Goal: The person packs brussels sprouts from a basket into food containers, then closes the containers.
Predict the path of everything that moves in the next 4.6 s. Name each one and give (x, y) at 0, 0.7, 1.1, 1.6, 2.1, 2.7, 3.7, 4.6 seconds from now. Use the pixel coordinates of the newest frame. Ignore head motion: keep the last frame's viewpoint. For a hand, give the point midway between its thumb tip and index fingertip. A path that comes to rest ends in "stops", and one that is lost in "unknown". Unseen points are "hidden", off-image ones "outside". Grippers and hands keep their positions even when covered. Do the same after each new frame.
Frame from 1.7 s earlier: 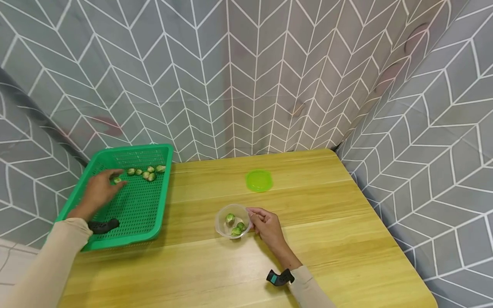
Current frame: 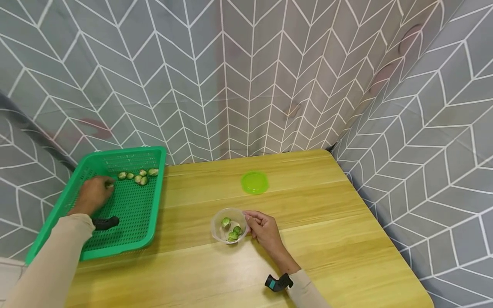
small green brussels sprout: (109, 185) (112, 184) (118, 184) (132, 185) (152, 190) (174, 197) (212, 212) (235, 224)
left hand: (107, 184) (113, 185) (116, 182) (130, 184) (150, 190) (173, 197) (211, 214) (238, 227)

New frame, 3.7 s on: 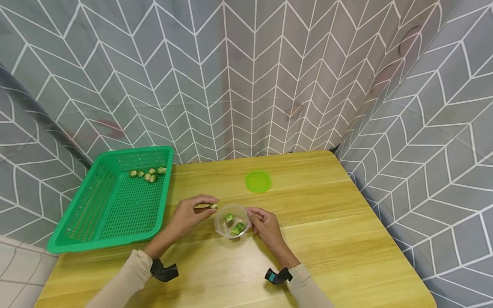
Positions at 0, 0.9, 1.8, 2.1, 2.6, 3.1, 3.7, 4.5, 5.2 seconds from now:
small green brussels sprout: (214, 206) (236, 219) stops
left hand: (215, 208) (240, 222) (241, 223) (237, 216) (223, 203) (200, 189) (172, 178) (143, 175) (128, 170)

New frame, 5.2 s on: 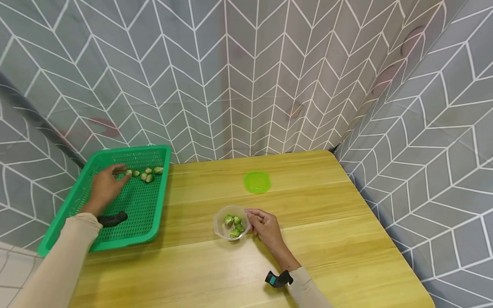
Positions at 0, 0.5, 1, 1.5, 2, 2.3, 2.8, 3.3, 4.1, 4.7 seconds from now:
pale green brussels sprout: (129, 173) (129, 173) (129, 173) (130, 171) (127, 170) (125, 171) (134, 175) (148, 179) (182, 192) (210, 207)
left hand: (123, 171) (120, 172) (122, 172) (125, 173) (123, 171) (121, 172) (129, 175) (144, 179) (179, 194) (207, 210)

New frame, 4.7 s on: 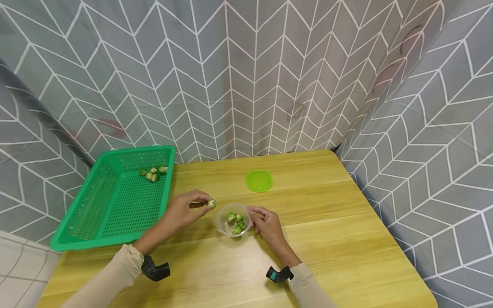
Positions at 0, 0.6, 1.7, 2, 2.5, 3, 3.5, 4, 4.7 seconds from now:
pale green brussels sprout: (212, 204) (228, 213) (243, 222) stops
left hand: (209, 207) (227, 217) (243, 226) (244, 226) (243, 226) (234, 218) (219, 205) (196, 192) (159, 179)

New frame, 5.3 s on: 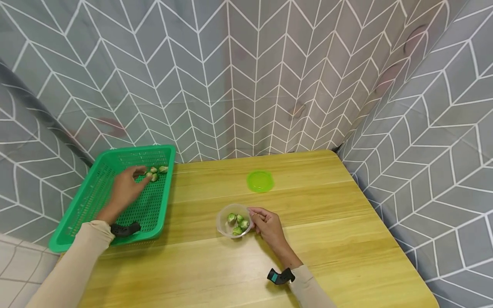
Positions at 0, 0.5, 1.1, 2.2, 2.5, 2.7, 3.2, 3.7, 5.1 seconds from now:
oblong pale green brussels sprout: (163, 169) (163, 169) (163, 169) (163, 167) (160, 167) (157, 168) (154, 171) (154, 171) (205, 197)
left hand: (144, 173) (142, 172) (154, 170) (158, 169) (155, 169) (152, 170) (147, 173) (148, 172) (203, 201)

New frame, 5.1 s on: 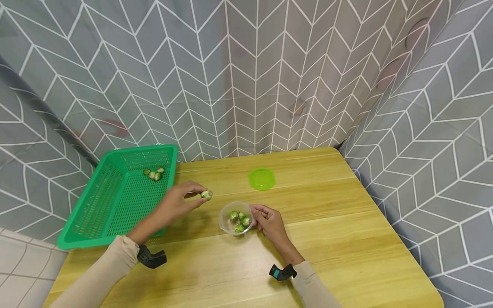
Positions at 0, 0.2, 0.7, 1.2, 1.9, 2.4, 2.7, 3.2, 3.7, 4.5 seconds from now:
oblong pale green brussels sprout: (206, 195) (213, 199) (226, 208) (232, 215) (233, 222) stops
left hand: (205, 199) (211, 203) (224, 211) (232, 219) (234, 225) (228, 217) (217, 208) (198, 194) (174, 178) (155, 167)

